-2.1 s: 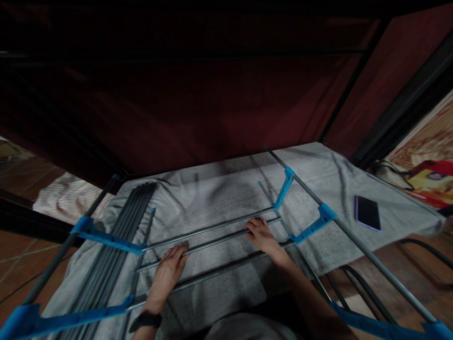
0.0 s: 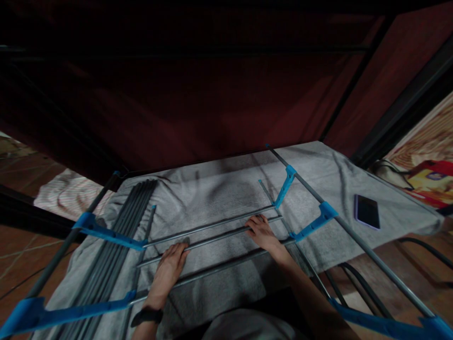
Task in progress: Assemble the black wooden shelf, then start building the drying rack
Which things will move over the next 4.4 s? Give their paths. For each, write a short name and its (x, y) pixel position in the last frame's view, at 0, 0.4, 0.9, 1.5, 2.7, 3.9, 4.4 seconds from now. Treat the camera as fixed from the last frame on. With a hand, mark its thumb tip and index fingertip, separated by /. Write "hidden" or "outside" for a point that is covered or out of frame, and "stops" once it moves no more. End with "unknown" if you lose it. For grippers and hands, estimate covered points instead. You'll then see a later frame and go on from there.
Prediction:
gray metal rod: (215, 238) (213, 236) (214, 233) (215, 240) (218, 235) (222, 237) (225, 235)
left hand: (187, 252)/(188, 248) (187, 252)/(190, 248) (187, 253)/(190, 249) (185, 254)/(188, 250) (186, 249)/(194, 243) (197, 251)/(194, 246) (192, 250)/(196, 244)
right hand: (249, 230)/(246, 230) (263, 224)/(259, 215) (277, 220)/(280, 217) (271, 219)/(272, 217) (262, 218)/(264, 217) unknown

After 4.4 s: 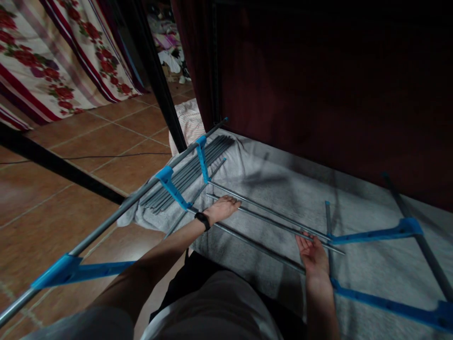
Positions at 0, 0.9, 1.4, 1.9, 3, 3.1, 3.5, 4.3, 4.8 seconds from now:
gray metal rod: (265, 219) (262, 218) (262, 216) (268, 212) (259, 203) (259, 202) (260, 206) (255, 210) (254, 213)
left hand: (236, 208)/(240, 207) (237, 210)/(237, 208) (235, 209)/(235, 206) (239, 205)/(238, 203) (244, 201)/(246, 202) (243, 199)/(244, 199) (242, 203)/(244, 203) (236, 205)/(238, 204) (235, 208)/(238, 206)
right hand: (313, 236)/(313, 238) (310, 237)/(312, 235) (313, 237)/(315, 236) (305, 226)/(303, 222) unknown

